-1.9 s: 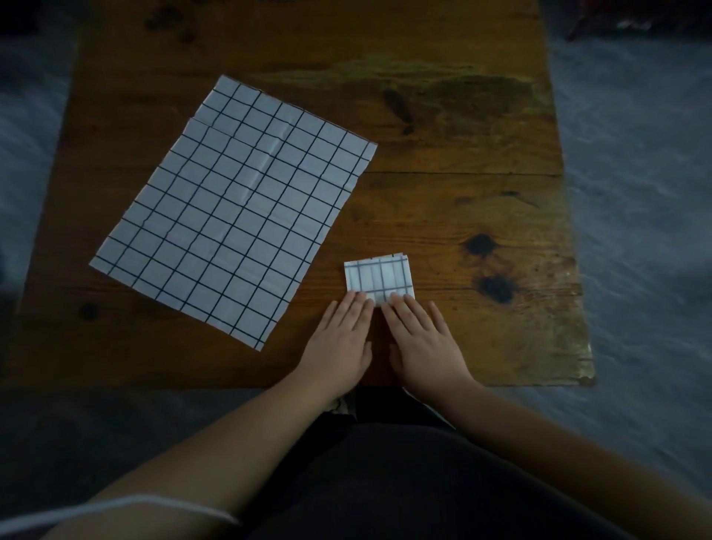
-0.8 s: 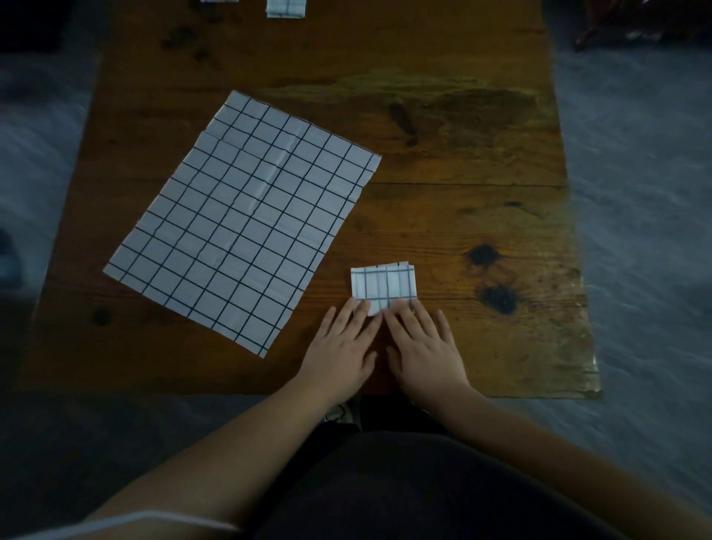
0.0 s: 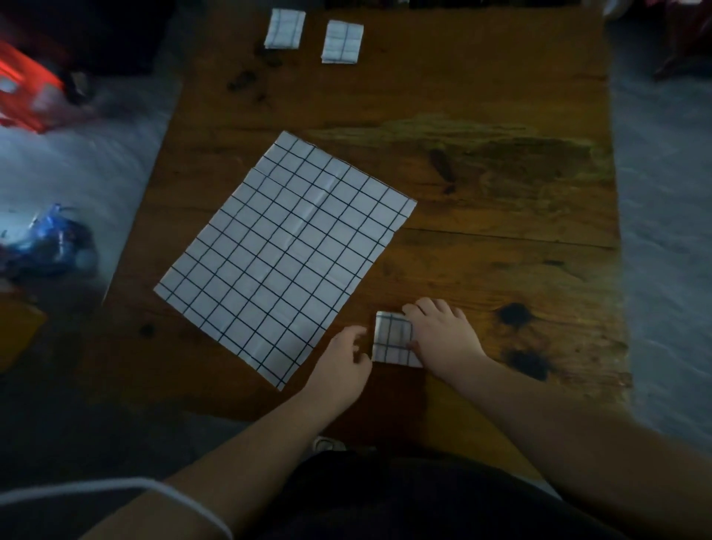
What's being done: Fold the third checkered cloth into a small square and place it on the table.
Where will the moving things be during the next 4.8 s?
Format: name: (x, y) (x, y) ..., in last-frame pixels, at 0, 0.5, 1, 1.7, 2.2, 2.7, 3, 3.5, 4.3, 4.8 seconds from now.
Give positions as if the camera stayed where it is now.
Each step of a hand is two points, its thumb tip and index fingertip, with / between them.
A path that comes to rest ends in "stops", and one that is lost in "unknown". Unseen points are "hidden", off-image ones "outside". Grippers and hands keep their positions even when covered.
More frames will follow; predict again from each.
white checkered cloth: (398, 337) (355, 356) outside outside outside outside outside outside outside outside
left hand: (365, 352)/(365, 323) (332, 370)/(330, 368) outside outside outside outside outside outside outside outside
right hand: (412, 334)/(403, 301) (360, 350)/(364, 350) outside outside outside outside outside outside outside outside

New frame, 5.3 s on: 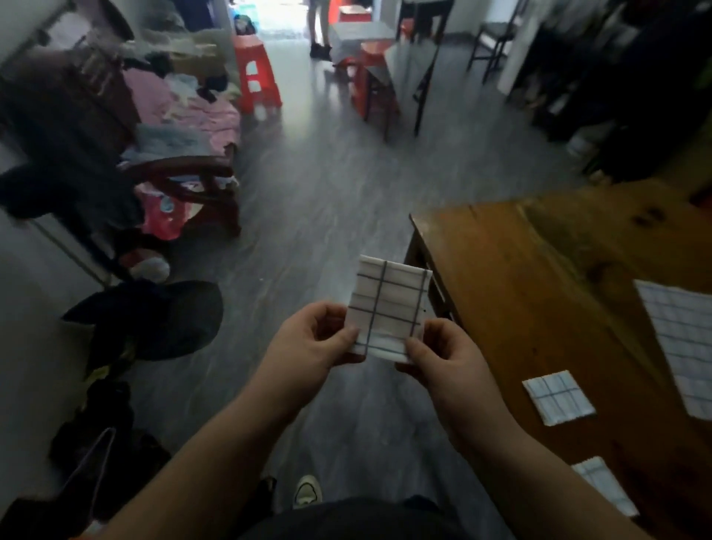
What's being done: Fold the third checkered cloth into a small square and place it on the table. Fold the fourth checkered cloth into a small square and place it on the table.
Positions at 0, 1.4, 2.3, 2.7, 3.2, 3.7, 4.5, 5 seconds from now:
white checkered cloth: (388, 308) (512, 327) hidden hidden hidden hidden hidden hidden
left hand: (353, 329)/(356, 320) (496, 309)/(498, 315) outside unknown
right hand: (409, 335)/(405, 325) (521, 337)/(521, 336) outside unknown

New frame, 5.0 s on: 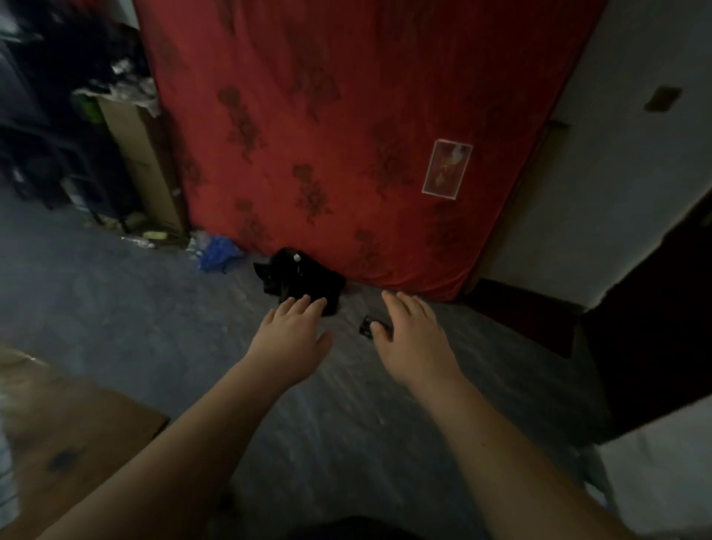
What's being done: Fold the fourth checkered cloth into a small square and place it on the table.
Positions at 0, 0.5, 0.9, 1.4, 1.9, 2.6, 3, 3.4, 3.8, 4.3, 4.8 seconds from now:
white checkered cloth: (7, 484) (7, 484) (7, 484) (7, 484) (7, 484) outside outside outside outside outside outside
left hand: (332, 330)/(322, 295) (250, 245)/(232, 230) (181, 241)/(151, 236) (31, 312)/outside outside outside (49, 343)/(12, 372) (60, 353)/(35, 362) outside outside outside
right hand: (373, 320)/(387, 288) (270, 233)/(270, 214) (196, 216)/(181, 203) (28, 274)/outside outside outside outside outside outside outside outside

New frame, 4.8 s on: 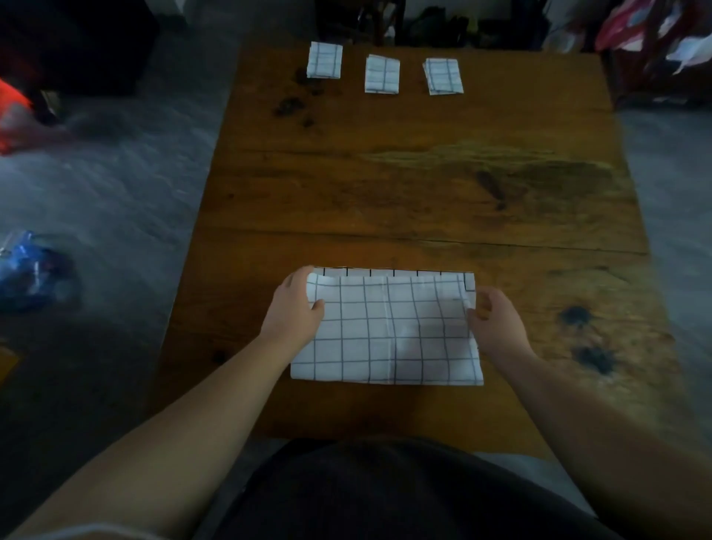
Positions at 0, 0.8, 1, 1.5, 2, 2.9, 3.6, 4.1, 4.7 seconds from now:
white checkered cloth: (389, 326) (387, 323) (394, 322) (396, 323) (394, 323) (395, 324) (390, 324) (401, 314) (403, 333)
left hand: (321, 300)/(311, 264) (338, 407)/(355, 368) (345, 403)/(352, 360) (376, 428)/(380, 381) (325, 409)/(315, 368) (328, 411)/(320, 369) (380, 411)/(384, 383) (370, 366)/(368, 330) (366, 332)/(371, 300)
right hand: (468, 311)/(477, 285) (402, 414)/(398, 372) (401, 419)/(402, 376) (387, 421)/(390, 378) (463, 428)/(480, 390) (463, 426)/(473, 387) (443, 301)/(440, 275) (477, 344)/(474, 317) (444, 434)/(449, 401)

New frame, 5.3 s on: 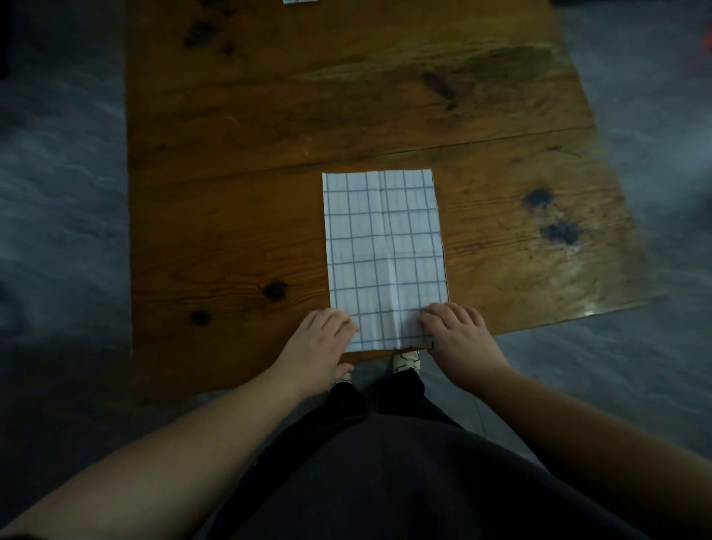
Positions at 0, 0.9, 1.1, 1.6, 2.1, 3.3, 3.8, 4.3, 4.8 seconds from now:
white checkered cloth: (385, 259) (379, 232) (383, 218) (384, 212) (383, 215) (382, 216) (381, 216) stops
left hand: (357, 365)/(357, 325) (342, 268)/(346, 266) (340, 208)/(344, 206) (356, 258)/(361, 222) (394, 289)/(380, 253) (363, 292)/(353, 257) (391, 286)/(378, 251) (359, 286)/(350, 253) (391, 276)/(381, 254)
right hand: (435, 351)/(424, 320) (452, 259)/(447, 254) (442, 203)/(439, 199) (436, 231)/(434, 202) (403, 281)/(396, 249) (429, 281)/(429, 246) (394, 286)/(389, 252) (432, 256)/(427, 232) (396, 191)/(387, 167)

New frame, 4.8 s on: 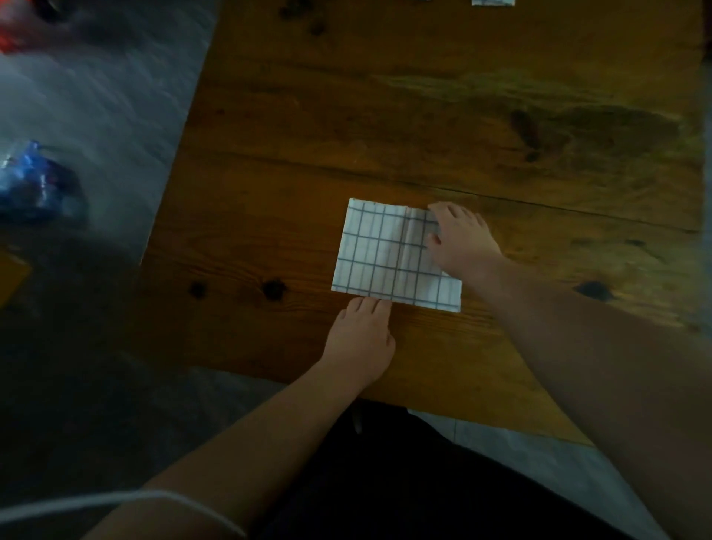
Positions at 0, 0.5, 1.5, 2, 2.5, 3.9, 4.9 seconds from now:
white checkered cloth: (398, 255) (405, 297) (392, 309) (396, 289) (412, 280) (415, 269) (416, 269)
left hand: (388, 322)/(389, 295) (367, 320)/(373, 288) (347, 318)/(334, 302) (345, 300)/(352, 299) (359, 298)/(374, 268) (390, 320)/(404, 283) (397, 328)/(403, 289)
right hand: (431, 233)/(432, 204) (437, 353)/(442, 320) (421, 354)/(449, 342) (450, 324)/(439, 317) (452, 321)/(446, 317) (411, 339)/(416, 299) (398, 329)/(413, 294)

